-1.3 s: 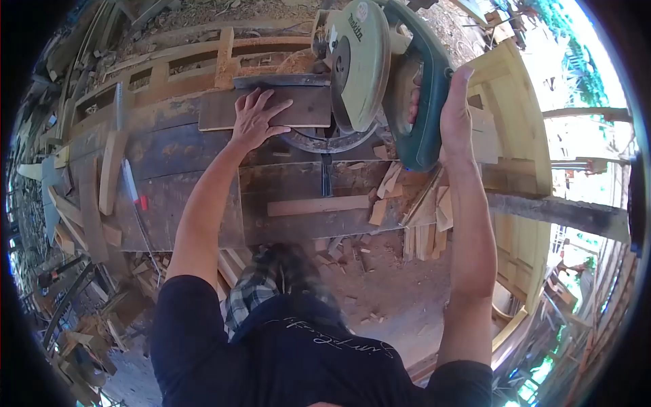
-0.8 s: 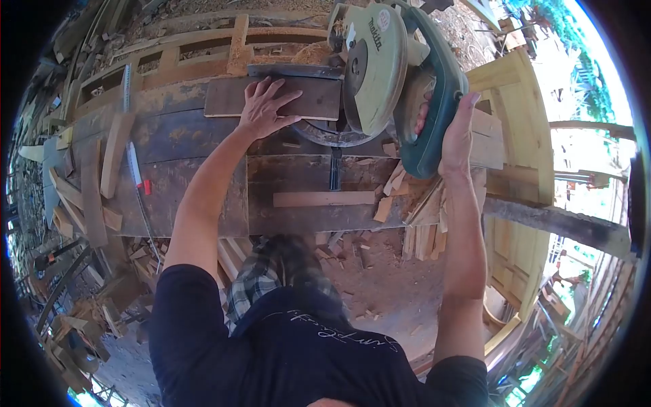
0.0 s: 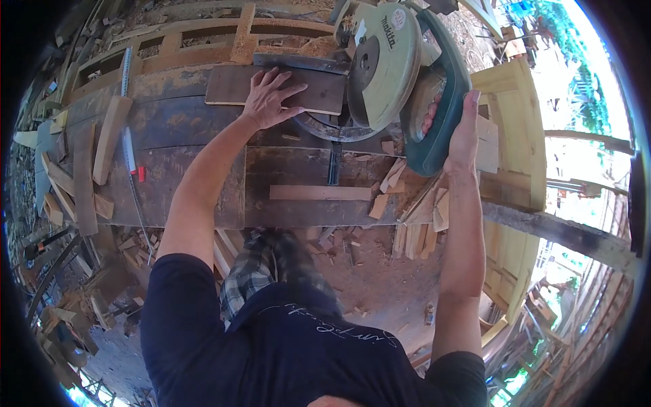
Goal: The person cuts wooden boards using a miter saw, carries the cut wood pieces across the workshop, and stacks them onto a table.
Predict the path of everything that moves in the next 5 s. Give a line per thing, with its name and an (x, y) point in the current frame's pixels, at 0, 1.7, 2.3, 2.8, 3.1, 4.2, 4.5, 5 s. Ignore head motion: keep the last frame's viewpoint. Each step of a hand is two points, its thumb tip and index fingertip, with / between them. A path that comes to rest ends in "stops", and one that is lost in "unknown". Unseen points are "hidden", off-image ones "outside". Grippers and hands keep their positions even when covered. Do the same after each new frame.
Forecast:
green Makita miter saw: (402, 79) hidden (397, 88) (396, 86) (396, 86) (429, 48) (430, 50) (427, 44)
wide dark brown board: (275, 90) (277, 89) (277, 89) (276, 89) (277, 88) (279, 87) (274, 108) (260, 147)

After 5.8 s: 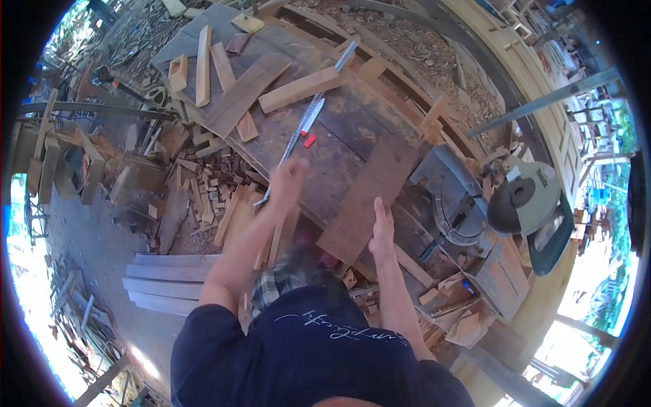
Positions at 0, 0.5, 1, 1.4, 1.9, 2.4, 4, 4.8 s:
wide dark brown board: (368, 198) (357, 188) (340, 177) (321, 206) (251, 274) (182, 372) (130, 330) (92, 290)
wide brown board: (247, 94) (248, 90) (303, 167) (302, 231) (251, 287) (187, 370) (130, 327) (92, 288)
left hand: (308, 168)/(305, 169) (255, 103)/(234, 79) (312, 187)/(278, 159) (291, 235)/(280, 215) (243, 297)/(234, 284) (183, 388)/(184, 375) (114, 350)/(115, 352) (69, 275)/(70, 277)
right hand: (378, 199)/(374, 194) (365, 189)/(365, 187) (346, 187)/(334, 179) (325, 231)/(309, 224) (249, 291)/(249, 284) (193, 383)/(188, 373) (125, 330)/(129, 329) (89, 290)/(92, 291)

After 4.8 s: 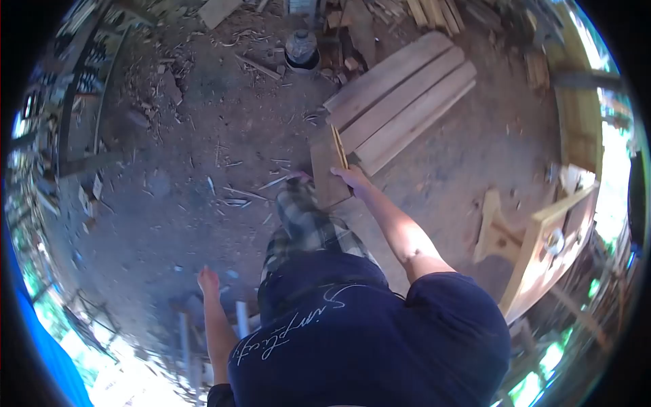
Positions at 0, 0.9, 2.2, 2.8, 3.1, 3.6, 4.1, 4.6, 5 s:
wide dark brown board: (341, 161) (275, 200) (396, 216) (455, 213) (481, 217) (517, 165) (538, 125) (536, 55) outside
wide brown board: (328, 168) (257, 191) (390, 212) (463, 214) (487, 216) (522, 162) (542, 121) (540, 53) outside
left hand: (208, 265)/(211, 267) (246, 181)/(267, 200) (399, 203)/(392, 204) (480, 212)/(468, 204) (507, 179)/(502, 184) (570, 160)/(565, 159) (550, 114)/(543, 122) (550, 61)/(540, 59) (543, 5)/(533, 2)
right hand: (331, 170)/(333, 172) (272, 187)/(269, 194) (406, 259)/(407, 242) (472, 233)/(460, 237) (495, 230)/(483, 231) (529, 209)/(520, 206) (551, 129)/(542, 129) (559, 67)/(553, 68) (560, 61)/(560, 66)

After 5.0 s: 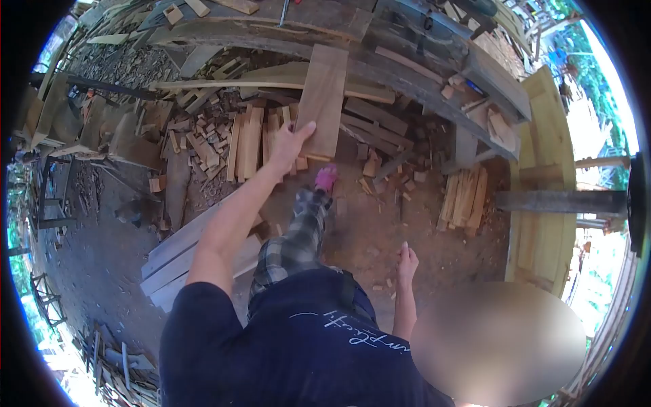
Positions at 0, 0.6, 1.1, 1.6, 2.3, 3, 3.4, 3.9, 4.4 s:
green Makita miter saw: hidden outside outside outside outside outside (459, 3) stops
wide dark brown board: (322, 105) (319, 24) (324, 6) stops
wide brown board: (321, 101) (316, 2) outside stops
thick light wooden block: (236, 4) (236, 4) outside outside outside outside outside stops
left hand: (315, 125)/(304, 127) (303, 25)/(287, 31) outside outside (400, 13)/(400, 1) (406, 12)/(411, 4) (407, 8)/outside (412, 9)/(418, 1) (412, 9)/(419, 1)
right hand: (404, 244)/(397, 255) (414, 156)/(416, 163) (427, 130)/(428, 135) (427, 143)/(428, 149) outside outside outside outside outside

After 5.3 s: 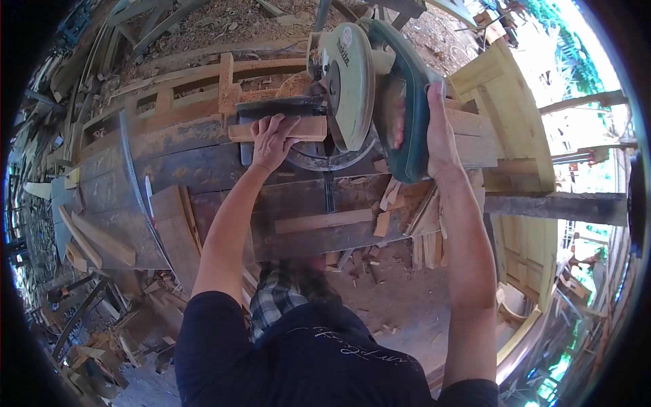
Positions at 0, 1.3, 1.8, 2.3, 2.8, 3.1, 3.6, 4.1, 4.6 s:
thick light wooden block: (278, 130) (278, 120) stops
left hand: (293, 140)/(298, 119) (293, 127)/(300, 110) (294, 126)/(300, 109) (298, 124)/(306, 110) (297, 124)/(303, 110) (296, 124)/(303, 111) (293, 125)/(302, 111) stops
right hand: (437, 82)/(400, 109) (435, 90)/(400, 107) (434, 97)/(398, 112) (436, 85)/(401, 103) (437, 89)/(401, 106) (437, 90)/(401, 108) (438, 86)/(401, 105) (437, 88)/(401, 107) (435, 96)/(399, 108)

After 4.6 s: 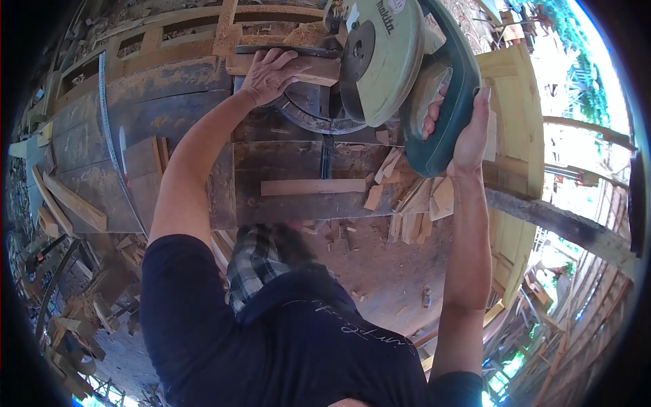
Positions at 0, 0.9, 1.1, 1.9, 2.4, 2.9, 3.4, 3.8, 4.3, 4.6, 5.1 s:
green Makita miter saw: (403, 71) (403, 74) (401, 75) (392, 84) (388, 86) (395, 83) (447, 78) (444, 89) (438, 87) (440, 87) (431, 84)
thick light wooden block: (284, 67) (284, 67) (284, 67) (283, 67) (284, 68) (285, 67) (269, 89) (267, 96) (262, 108) stops
left hand: (295, 76)/(310, 64) (296, 76)/(311, 65) (295, 76)/(310, 66) (295, 76)/(311, 65) (295, 77)/(311, 66) (295, 81)/(313, 69) (281, 105)/(293, 77) (275, 110)/(286, 87) (277, 124)/(283, 97) (266, 122)/(280, 99) (275, 127)/(284, 92)
right hand: (485, 91)/(439, 90) (486, 94)/(438, 93) (482, 98)/(435, 97) (459, 117)/(418, 111) (448, 126)/(410, 118) (459, 116)/(419, 114) (514, 54)/(473, 74) (513, 60)/(465, 78) (510, 68)/(464, 84) (510, 73)/(464, 88) (498, 75)/(451, 83)

